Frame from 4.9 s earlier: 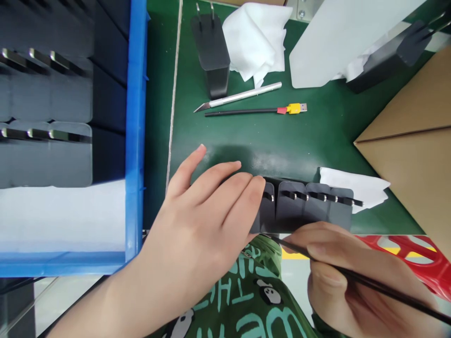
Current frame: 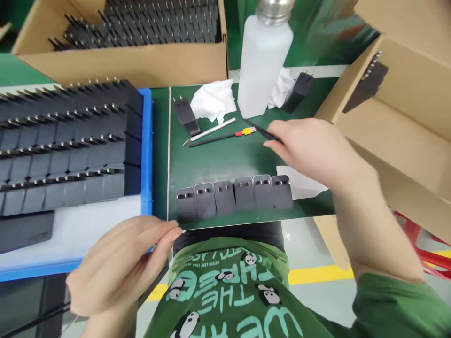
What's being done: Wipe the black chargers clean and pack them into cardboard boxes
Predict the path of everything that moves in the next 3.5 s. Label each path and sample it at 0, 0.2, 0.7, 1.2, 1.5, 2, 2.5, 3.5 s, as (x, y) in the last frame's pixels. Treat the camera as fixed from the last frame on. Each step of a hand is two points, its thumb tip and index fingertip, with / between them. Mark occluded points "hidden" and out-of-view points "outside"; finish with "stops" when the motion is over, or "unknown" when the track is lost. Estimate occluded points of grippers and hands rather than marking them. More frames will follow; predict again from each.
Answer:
black tweezers: (262, 131) (250, 152) stops
bunch of three black chargers: (206, 201) (206, 201) (213, 190) (203, 192) (204, 191) (204, 189) (203, 191) hidden
right hand: (272, 144)/(278, 144) (265, 149)/(266, 147) (263, 212)/(257, 211) (267, 212)/(260, 215) (274, 213)/(275, 214) (277, 211)/(279, 214) stops

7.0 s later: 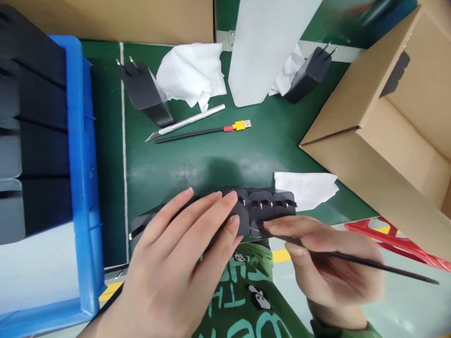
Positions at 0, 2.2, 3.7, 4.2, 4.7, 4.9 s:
black tweezers: (345, 257) (336, 273) hidden (333, 183) (264, 111) (264, 111)
bunch of three black chargers: (166, 216) (173, 216) (184, 227) (184, 227) (207, 212) (163, 230)
bunch of three black chargers: (261, 208) (261, 208) (261, 208) (261, 208) (247, 209) (238, 203)
left hand: (222, 237)/(236, 224) (225, 249)/(245, 243) (350, 331)/(338, 302) (132, 286)/(57, 238) (215, 233)/(199, 203) (199, 246)/(152, 208)
right hand: (284, 245)/(306, 243) (349, 264)/(333, 273) unknown

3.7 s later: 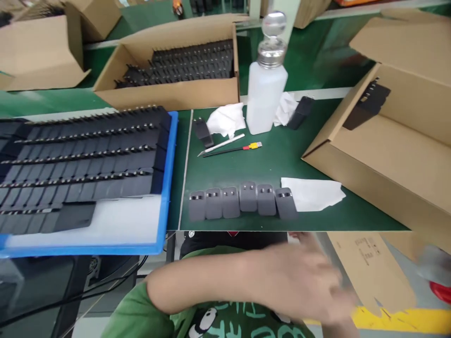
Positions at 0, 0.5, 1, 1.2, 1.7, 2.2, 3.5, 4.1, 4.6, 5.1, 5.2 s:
black tweezers: hidden (333, 186) (270, 135) stops
bunch of three black chargers: (214, 204) (214, 204) (230, 200) (204, 198) (162, 237) (175, 227) (200, 194) (201, 196) (209, 187) (203, 196) (203, 195)
bunch of three black chargers: (266, 200) (266, 200) (257, 199) (249, 192) (242, 168) (227, 173) (244, 168) (244, 168) (244, 168) (244, 172) (241, 175)
left hand: (345, 304)/(342, 290) (187, 227)/(173, 182) (234, 217)/(225, 190) (223, 210)/(202, 182) (179, 248)/(148, 220) (192, 238)/(168, 211) (233, 199)/(234, 175) (233, 200)/(233, 178) (227, 209)/(224, 161) (217, 208)/(205, 180) (216, 208)/(205, 180)

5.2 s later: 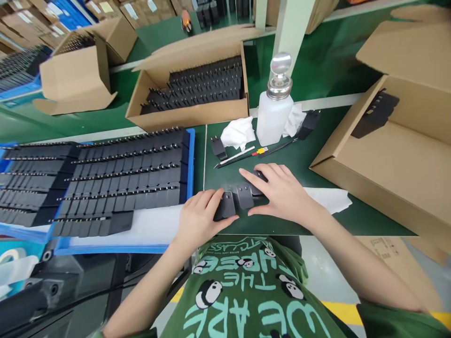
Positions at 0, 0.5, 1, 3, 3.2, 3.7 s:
white wiping cloth: (331, 199) (331, 199) (331, 199) (331, 199) (331, 199) (305, 198)
bunch of three black chargers: (223, 205) (194, 205) (177, 239) (164, 251) (163, 228) (171, 246)
bunch of three black chargers: (255, 187) (249, 196) (271, 230) (237, 255) (241, 230) (223, 231)
left hand: (235, 215)/(224, 191) (205, 214)/(197, 189) (140, 207)/(193, 204) (93, 229)/(164, 200) (105, 214)/(167, 194) (118, 222)/(183, 205)
right hand: (250, 210)/(242, 170) (243, 214)/(245, 178) (314, 193)/(258, 185) (292, 237)/(252, 200) (246, 231)/(256, 191) (302, 198)/(311, 182)

